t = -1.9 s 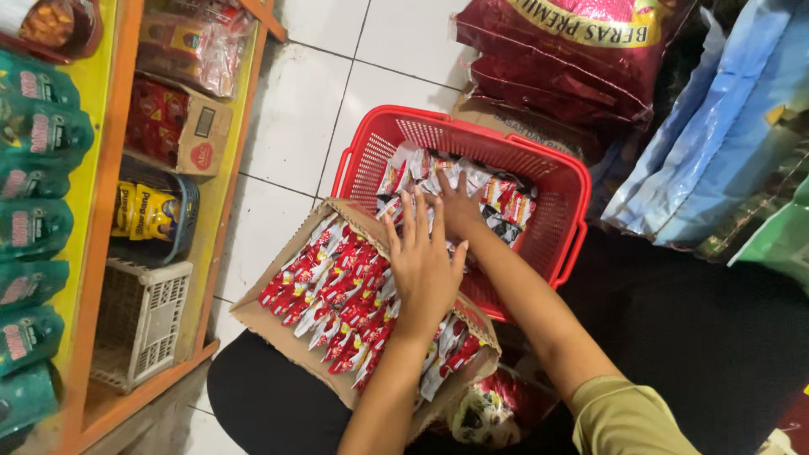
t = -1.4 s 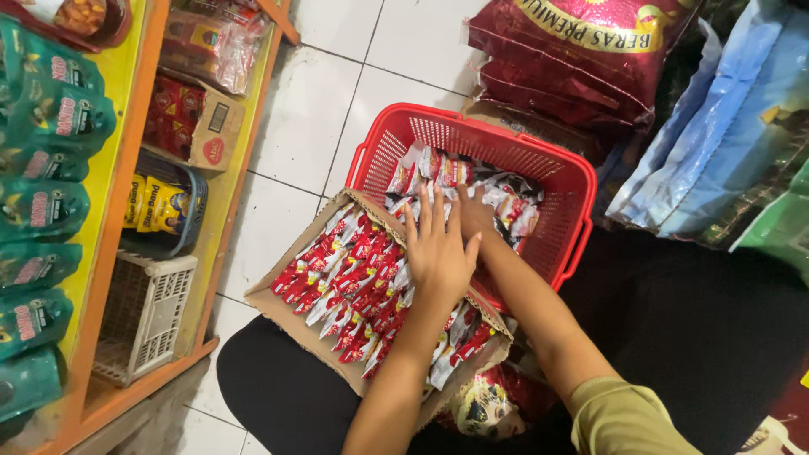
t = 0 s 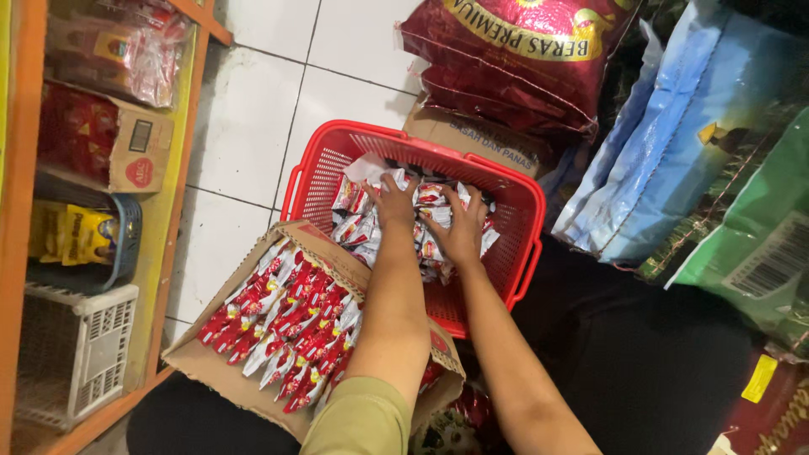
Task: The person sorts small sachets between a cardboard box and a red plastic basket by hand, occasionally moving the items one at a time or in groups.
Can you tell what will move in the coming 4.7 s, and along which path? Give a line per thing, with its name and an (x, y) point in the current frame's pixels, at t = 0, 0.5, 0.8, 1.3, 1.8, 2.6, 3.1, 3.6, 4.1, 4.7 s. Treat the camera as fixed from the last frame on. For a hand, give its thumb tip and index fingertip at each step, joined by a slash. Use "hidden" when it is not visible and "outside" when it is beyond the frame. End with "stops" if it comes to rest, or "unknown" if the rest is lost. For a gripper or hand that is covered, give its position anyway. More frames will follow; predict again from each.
open cardboard box of sachets: (310, 335) (310, 335) (310, 335) (310, 335) (349, 363) (370, 372) (379, 358) (383, 366) stops
small bunch of red and white sachets: (394, 196) (386, 186) (401, 177) (295, 385) (295, 394) (312, 373) hidden hidden hidden hidden
handful of red and white sachets: (453, 209) (446, 218) (449, 222) (402, 342) (331, 385) (395, 322) hidden hidden hidden hidden
red and white sachet: hidden hidden hidden hidden hidden hidden (370, 343) (364, 343) (330, 346) (349, 342)
left hand: (408, 208)/(412, 177) (402, 186)/(402, 175) (410, 191)/(409, 154) (327, 389)/(274, 360) (309, 409)/(300, 380) (266, 370)/(242, 349) (303, 368)/(323, 344) (323, 369)/(311, 345) (306, 347)/(323, 309) (333, 360)/(333, 331)
right hand: (423, 218)/(443, 187) (428, 207)/(454, 193) (434, 205)/(455, 192) (385, 314)/(408, 256) (353, 361)/(354, 302) (450, 311)/(448, 292) (371, 437)/(348, 380) (379, 345)/(384, 328) (369, 436)/(346, 408) (376, 365)/(376, 334)

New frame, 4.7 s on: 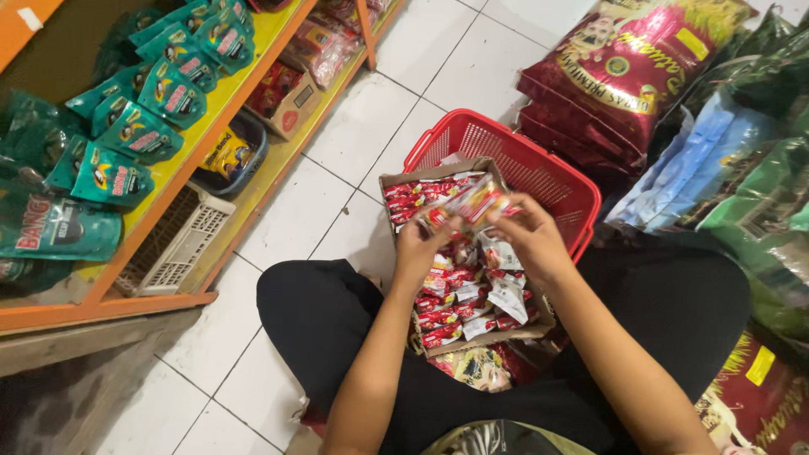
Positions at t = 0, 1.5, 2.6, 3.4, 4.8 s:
red and white sachet: (473, 205) (365, 196) (405, 189) (404, 179) (397, 173)
red and white sachet: hidden (432, 274) (432, 274) (432, 274) (461, 227)
left hand: (453, 219)/(449, 209) (351, 195)/(360, 186) (392, 199)/(395, 192) (381, 199)/(385, 186) (455, 245)/(446, 221)
right hand: (493, 217)/(496, 201) (418, 187)/(405, 158) (413, 206)/(415, 194) (422, 206)/(439, 158) (466, 234)/(465, 224)

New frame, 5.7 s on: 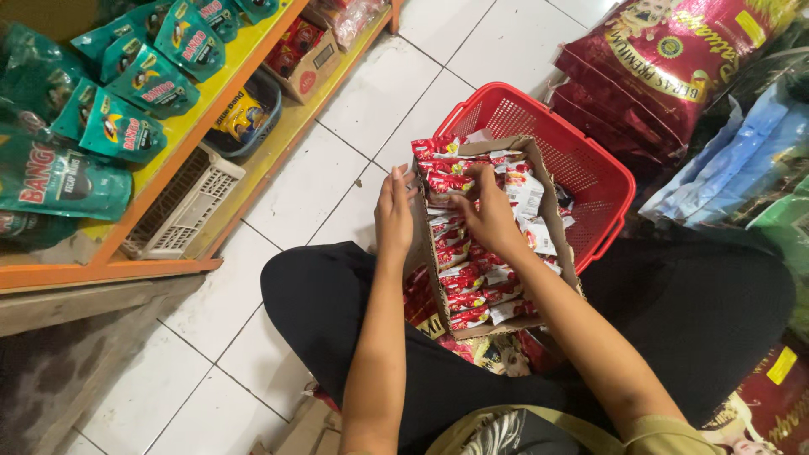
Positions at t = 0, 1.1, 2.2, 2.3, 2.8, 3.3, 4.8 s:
red and white sachet: (523, 196) (511, 192) (509, 211) (503, 213) (472, 194) (457, 202) hidden
red and white sachet: hidden hidden hidden hidden hidden (539, 236) (564, 210)
left hand: (394, 174)/(404, 167) (467, 182)/(470, 168) (484, 213)/(475, 209) (477, 214)/(467, 211) (424, 184)/(422, 175) (418, 194)/(409, 169) (495, 227)/(487, 196)
right hand: (457, 197)/(471, 173) (500, 186)/(527, 163) (540, 181)/(522, 206) (534, 178)/(524, 211) (488, 207)/(490, 184) (463, 203)/(494, 165) (586, 211)/(571, 195)

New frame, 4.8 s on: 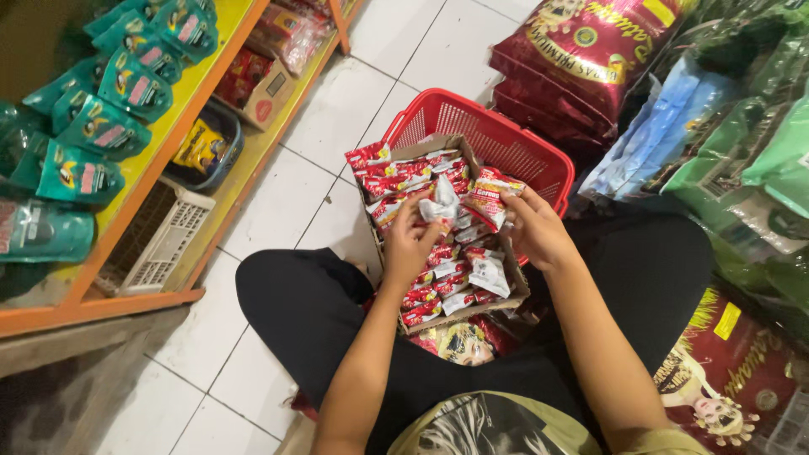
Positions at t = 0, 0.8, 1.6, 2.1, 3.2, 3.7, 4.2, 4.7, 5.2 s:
red and white sachet: (492, 197) (481, 202) (398, 224) (394, 226) hidden hidden hidden hidden hidden
red and white sachet: (440, 202) (414, 196) (356, 192) (362, 194) (420, 234) (409, 239) (409, 246) hidden hidden
left hand: (439, 222)/(430, 194) (422, 209)/(410, 181) (357, 200)/(348, 181) (363, 201)/(355, 181) (406, 234)/(401, 218) (369, 227)/(360, 213) (389, 235)/(382, 210) (395, 224)/(392, 199) (397, 212)/(376, 184)
right hand: (515, 196)/(500, 183) (476, 211)/(479, 199) (421, 233)/(405, 207) (410, 236)/(423, 192) (450, 261)/(422, 245) (421, 247)/(429, 235) (414, 250)/(421, 228) (415, 248)/(425, 204) (428, 185)/(421, 166)

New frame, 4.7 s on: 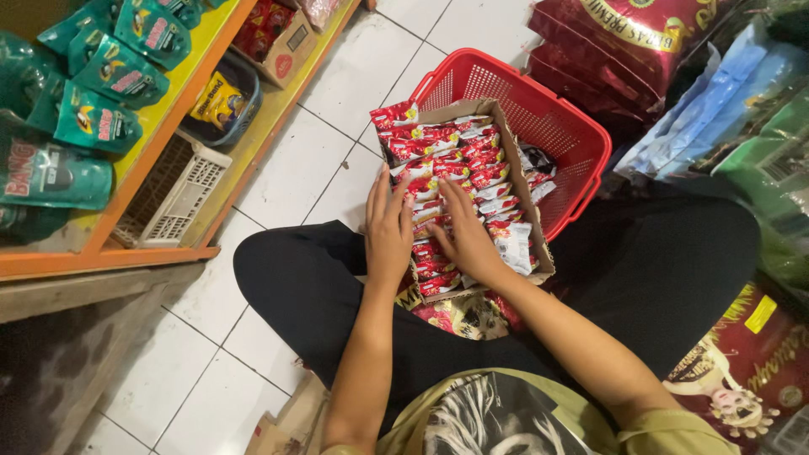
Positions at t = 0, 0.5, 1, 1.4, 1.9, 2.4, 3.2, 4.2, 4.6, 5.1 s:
open cardboard box of sachets: (464, 202) (469, 203) (455, 199) (459, 199) (459, 199) (459, 199) (445, 206) (455, 210) (443, 215) (457, 214)
red and white sachet: (513, 245) (513, 245) (507, 239) (510, 254) (447, 222) (429, 232) hidden hidden hidden hidden
bunch of red and white sachets: hidden hidden hidden hidden hidden hidden hidden hidden (517, 156) (567, 91)
left hand: (409, 200)/(408, 173) (412, 187)/(391, 155) (441, 211)/(432, 180) (463, 238)/(464, 215) (444, 245)/(434, 213) (417, 227)/(402, 220) (548, 153)/(563, 110) (525, 150)/(543, 126) (518, 146)/(531, 115) (427, 173)/(437, 147)
right hand: (429, 225)/(443, 180) (447, 159)/(440, 138) (493, 257)/(476, 213) (497, 243)/(493, 233) (466, 238)/(464, 211) (439, 232)/(449, 203) (509, 211)/(521, 159) (493, 194)/(494, 172) (494, 179)/(507, 156) (547, 130)/(560, 104)

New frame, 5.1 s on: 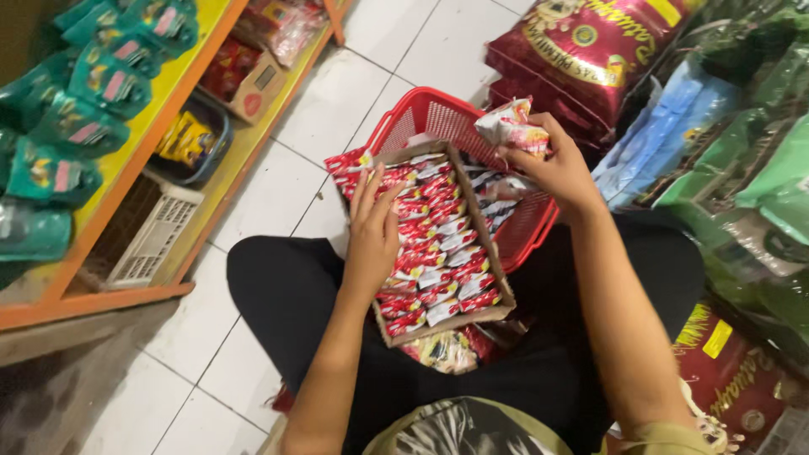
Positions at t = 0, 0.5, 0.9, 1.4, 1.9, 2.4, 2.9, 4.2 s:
open cardboard box of sachets: (427, 244) (428, 246) (433, 242) (389, 220) (402, 222) (407, 224) (408, 225) (439, 218)
bunch of red and white sachets: (512, 130) (416, 225) (386, 204) stops
left hand: (395, 207)/(403, 182) (386, 227)/(380, 201) (360, 231)/(347, 214) (314, 217)/(311, 203) (332, 222)/(329, 210) (348, 217)/(339, 209) (358, 225)/(353, 203) (382, 234)/(376, 216)
right hand: (507, 159)/(517, 135) (458, 203)/(456, 169) (472, 215)/(482, 180) (447, 201)/(448, 197) (454, 203)/(454, 190) (448, 204)/(451, 179) (431, 250)/(432, 202) (471, 223)/(478, 220)

